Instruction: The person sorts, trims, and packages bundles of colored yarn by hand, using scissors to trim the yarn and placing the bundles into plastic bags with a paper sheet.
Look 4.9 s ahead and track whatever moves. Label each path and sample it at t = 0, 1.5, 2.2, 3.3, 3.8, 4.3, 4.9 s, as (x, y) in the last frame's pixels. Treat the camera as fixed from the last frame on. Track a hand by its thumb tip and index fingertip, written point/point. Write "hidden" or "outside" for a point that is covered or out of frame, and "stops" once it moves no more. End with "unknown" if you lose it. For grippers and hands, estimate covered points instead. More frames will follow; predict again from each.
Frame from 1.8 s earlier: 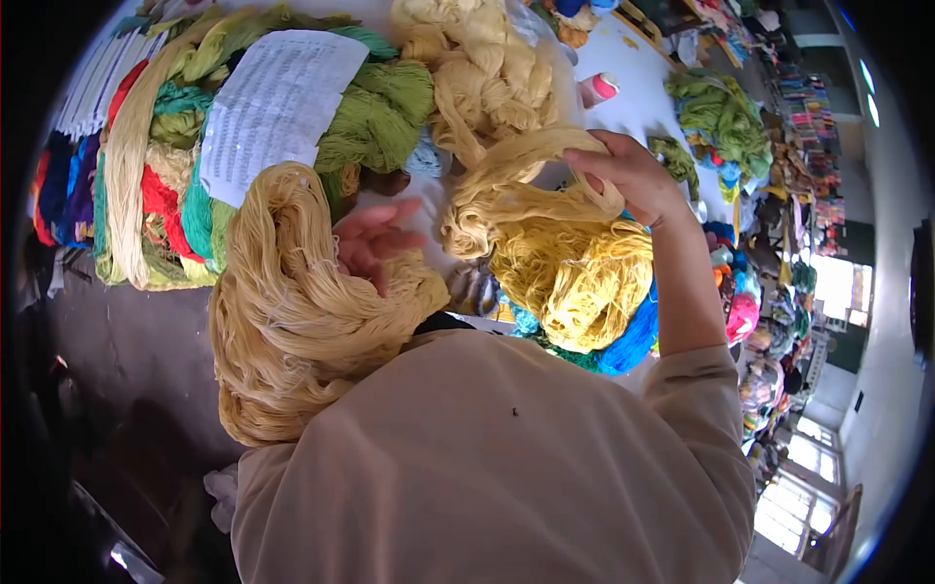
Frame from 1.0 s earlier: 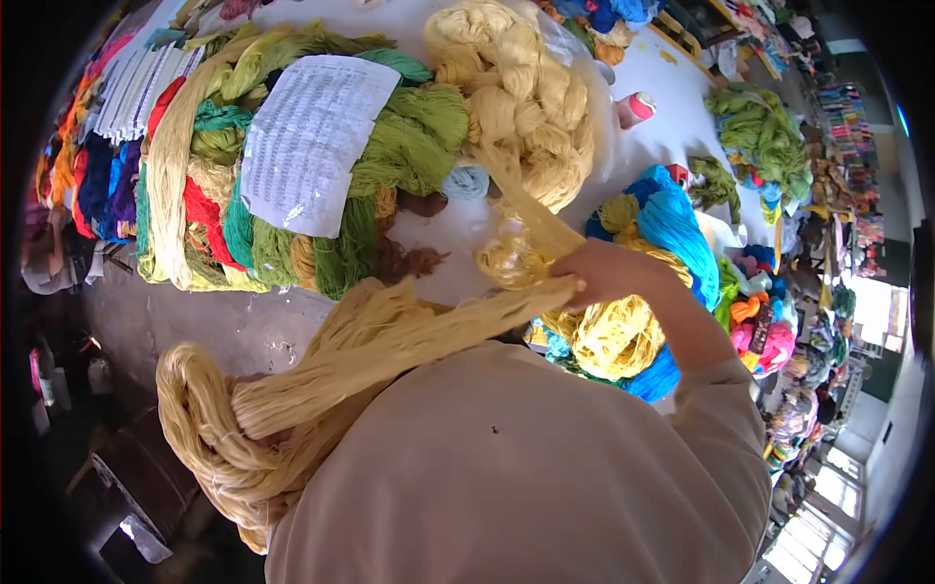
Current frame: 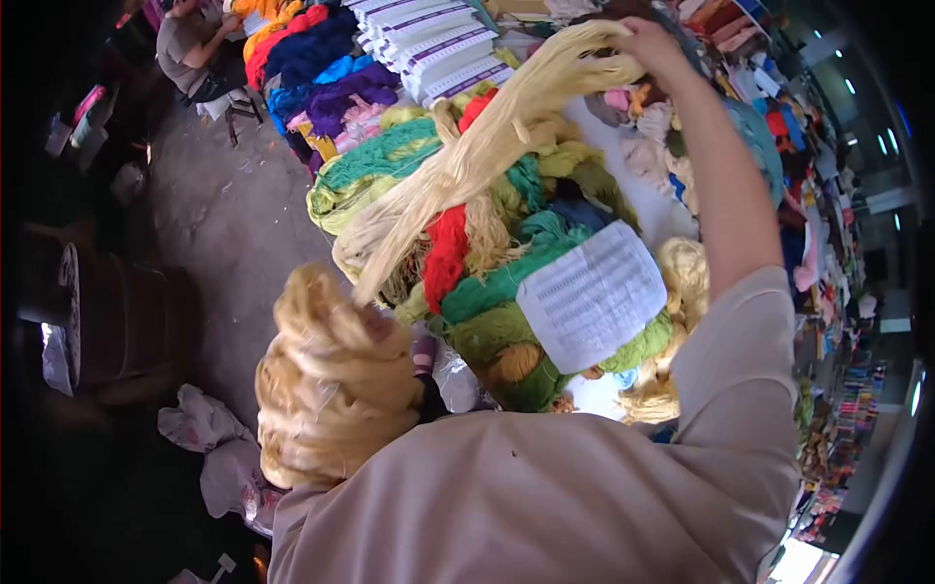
thick bundle of cream yarn skeins: (329, 394) (501, 473) (297, 405) (570, 492) (584, 493) (581, 480) (563, 479)
twisted cream yarn skein: hidden (776, 446) (434, 197) stops
loose tangle of cream yarn: (675, 328) (675, 328) (675, 328) (704, 377) (721, 414) (676, 396) (683, 393)
left hand: (353, 368)/(409, 331) (498, 443)/(557, 436) (314, 374)/(361, 366) (586, 464)/(602, 469) (599, 465)/(615, 474) (594, 451)/(609, 464) (579, 443)/(592, 458)
right hand: (606, 41)/(605, 35) (808, 438)/(800, 428) (458, 198)/(469, 172) (772, 400)/(781, 402) (885, 445)/(894, 435) (798, 348)/(818, 334) (740, 420)/(743, 410)

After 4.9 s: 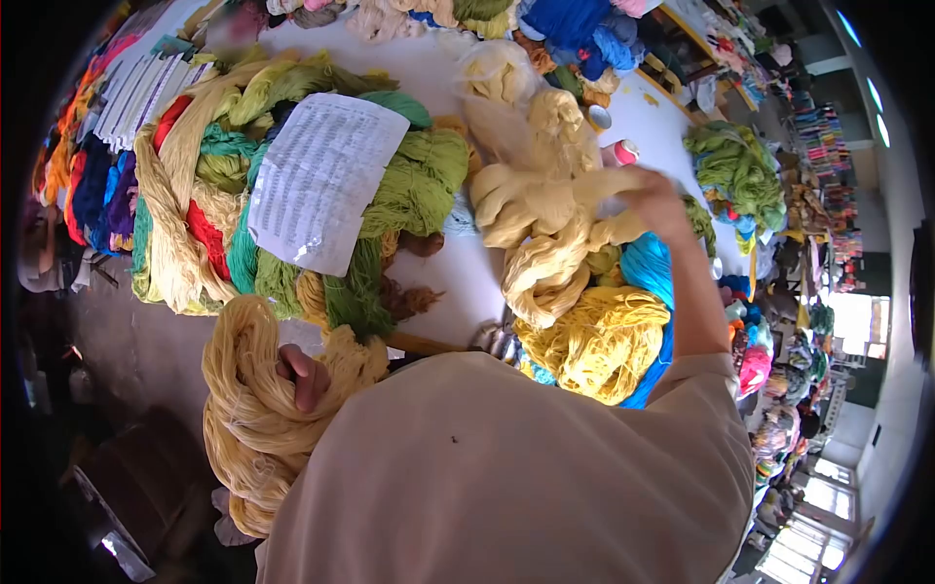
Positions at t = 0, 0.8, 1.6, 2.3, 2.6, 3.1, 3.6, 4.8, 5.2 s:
thick bundle of cream yarn skeins: (266, 413) (219, 433) (246, 409) (234, 429) (228, 433) (224, 442) (238, 429) (211, 452) (212, 458)
loose tangle of cream yarn: (544, 204) (495, 253) (516, 209) (484, 277) (460, 300) (497, 255) (522, 210) (336, 393) (336, 393)
fluffy cream yarn skein: hidden hidden hidden hidden hidden hidden hidden (754, 191) (771, 178)
left hand: (278, 361)/(301, 372) (237, 384)/(257, 396) (266, 354)/(289, 362) (246, 378)/(266, 392) (239, 382)/(260, 399) (225, 392)/(244, 406) (244, 376)/(262, 383) (212, 396)/(231, 420) (211, 398)/(228, 418)

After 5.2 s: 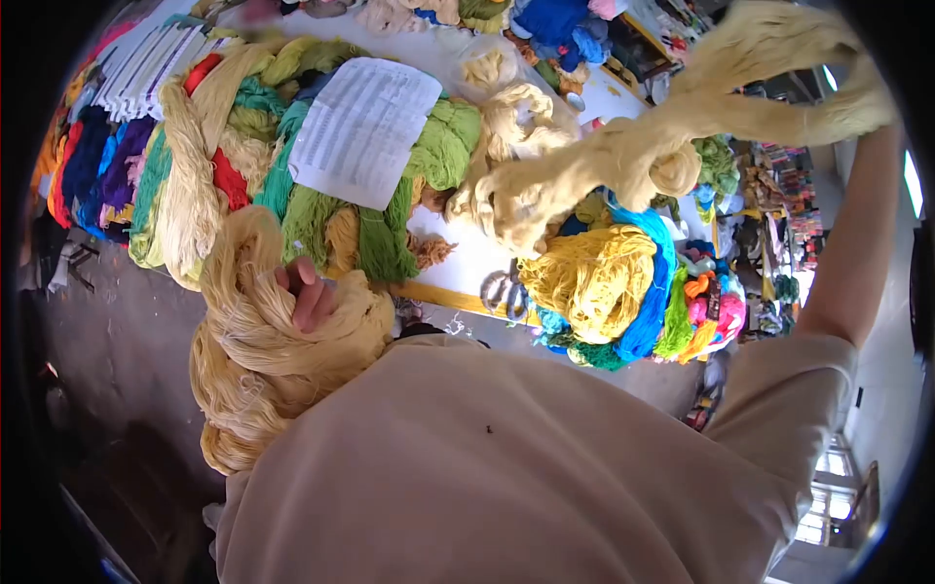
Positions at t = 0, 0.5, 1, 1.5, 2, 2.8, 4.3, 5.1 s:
thick bundle of cream yarn skeins: (267, 347) (264, 351) (270, 353) (268, 420) (283, 371) (267, 381) (283, 370) (263, 345)
fluffy cream yarn skein: (716, 105) (709, 90) (764, 92) (278, 429) hidden hidden hidden hidden
left hand: (281, 269)/(309, 279) (274, 274)/(302, 279) (273, 266)/(305, 277) (255, 243)/(282, 237) (255, 287)/(283, 286) (246, 224)/(272, 223) (234, 282)/(253, 296) (233, 271)/(272, 218)

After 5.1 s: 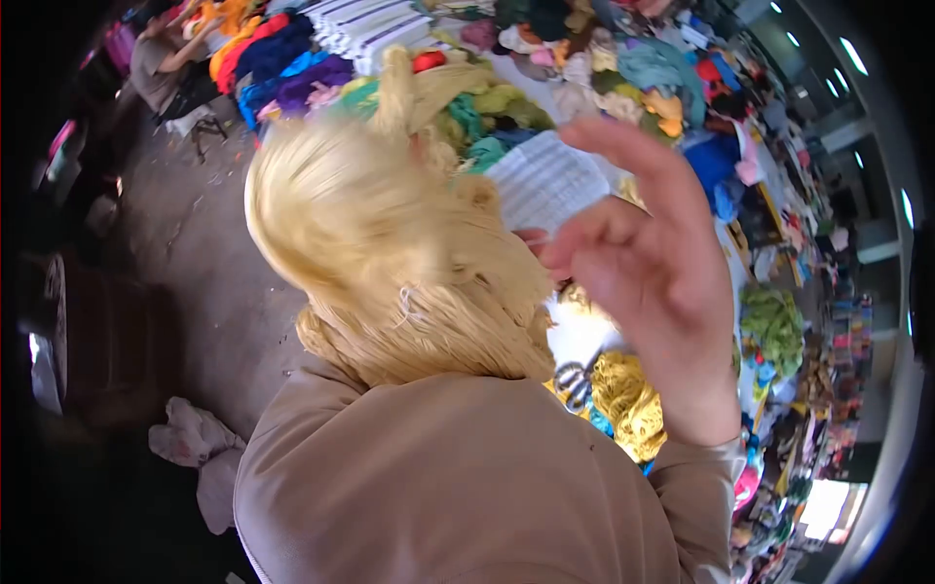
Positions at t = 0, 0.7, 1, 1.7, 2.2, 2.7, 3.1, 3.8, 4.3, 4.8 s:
thick bundle of cream yarn skeins: (424, 299) (381, 308) (387, 306) (417, 308) (410, 338) (493, 349) (499, 339) (490, 342) (418, 357) (249, 367)
loose tangle of cream yarn: (701, 271) (701, 271) (701, 271) (701, 271) (701, 271) (690, 261) (703, 277) (688, 273) (740, 280) (531, 334)
left hand: (438, 231)/(494, 216) (415, 273)/(481, 253) (427, 271)/(492, 257) (474, 252)/(515, 245) (463, 257)/(501, 268) (518, 275)/(547, 297) (536, 257)/(553, 292) (523, 260)/(546, 295) (453, 281)/(486, 301) (423, 309)/(458, 267)

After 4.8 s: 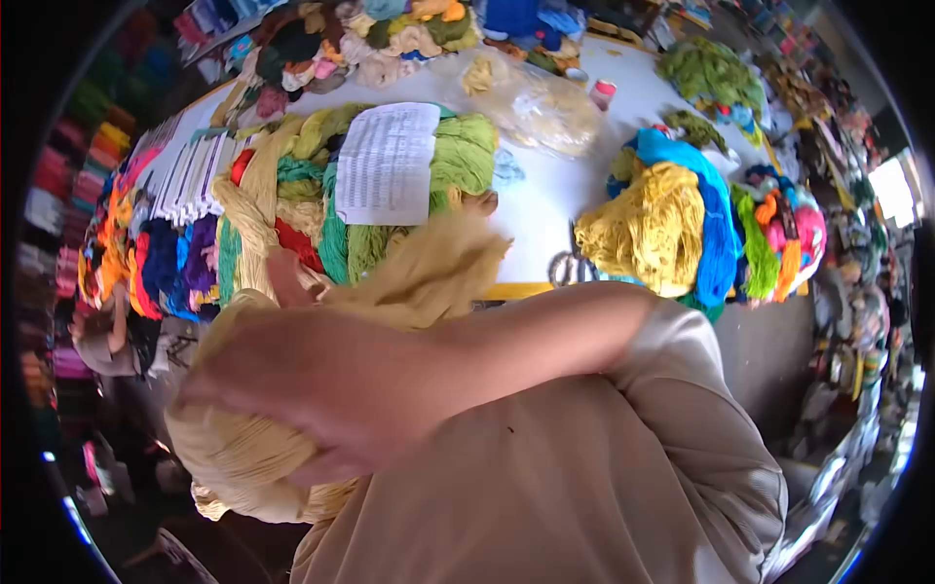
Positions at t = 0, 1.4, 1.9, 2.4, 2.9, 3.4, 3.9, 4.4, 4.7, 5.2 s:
thick bundle of cream yarn skeins: (270, 474) (471, 206) (541, 206) (546, 223) stops
large metal scissors: (570, 266) (643, 320) (673, 251) (696, 180) (693, 189) stops
clear plastic bag: (529, 102) (529, 102) (529, 102) (532, 91) (524, 90) (526, 106) (520, 98) (527, 75) stops
left hand: (309, 348)/(312, 298) (522, 188)/(511, 191) (589, 208)/(568, 182) (542, 104)/(528, 105) (547, 129)/(551, 117) (516, 95)/(515, 98) (465, 98)/(467, 99) (485, 67)/(498, 79) (512, 88)/(489, 86) (528, 97)/(524, 92)
right hand: (302, 467)/(202, 384) (658, 320)/(650, 309) (689, 258)/(693, 232) (700, 175)/(704, 156) (529, 84)/(522, 75) (548, 89)/(544, 87) (476, 91)/(480, 77) (539, 77)/(536, 72) (522, 74)/(530, 59) (526, 96)/(527, 99)

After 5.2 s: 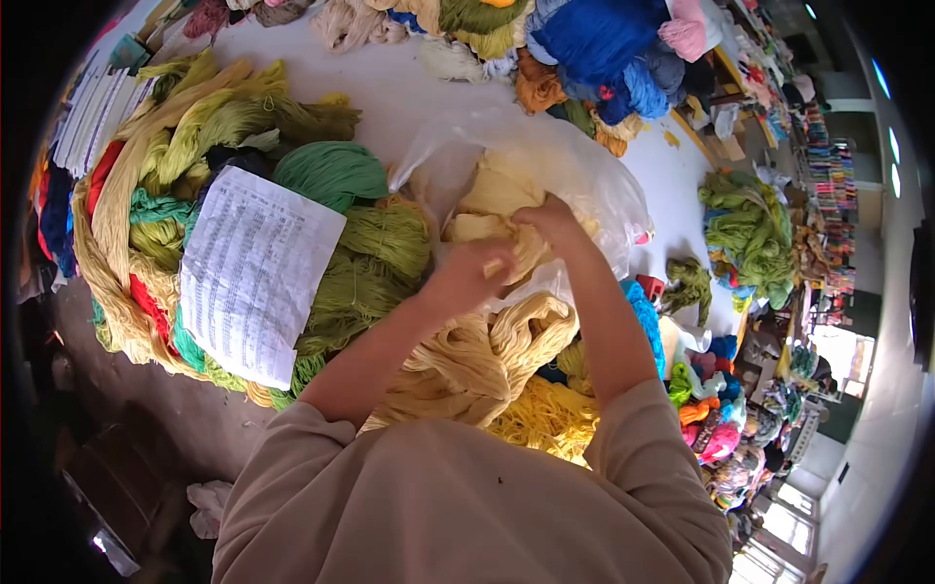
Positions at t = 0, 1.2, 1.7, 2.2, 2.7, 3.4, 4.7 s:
clear plastic bag: (529, 190) (536, 111) (485, 270) (489, 245) (493, 224) (493, 224) hidden
large pale yellow yarn hank with white ties: (511, 212) (740, 358) (809, 464) outside outside outside outside
pale yellow yarn skein: hidden hidden hidden hidden hidden outside (105, 358)
left hand: (506, 261)/(506, 245) (463, 103)/(464, 88) (447, 294)/(462, 263) outside unknown
right hand: (513, 215)/(516, 206) (834, 485)/(851, 442) (809, 579)/(833, 552) outside outside unknown

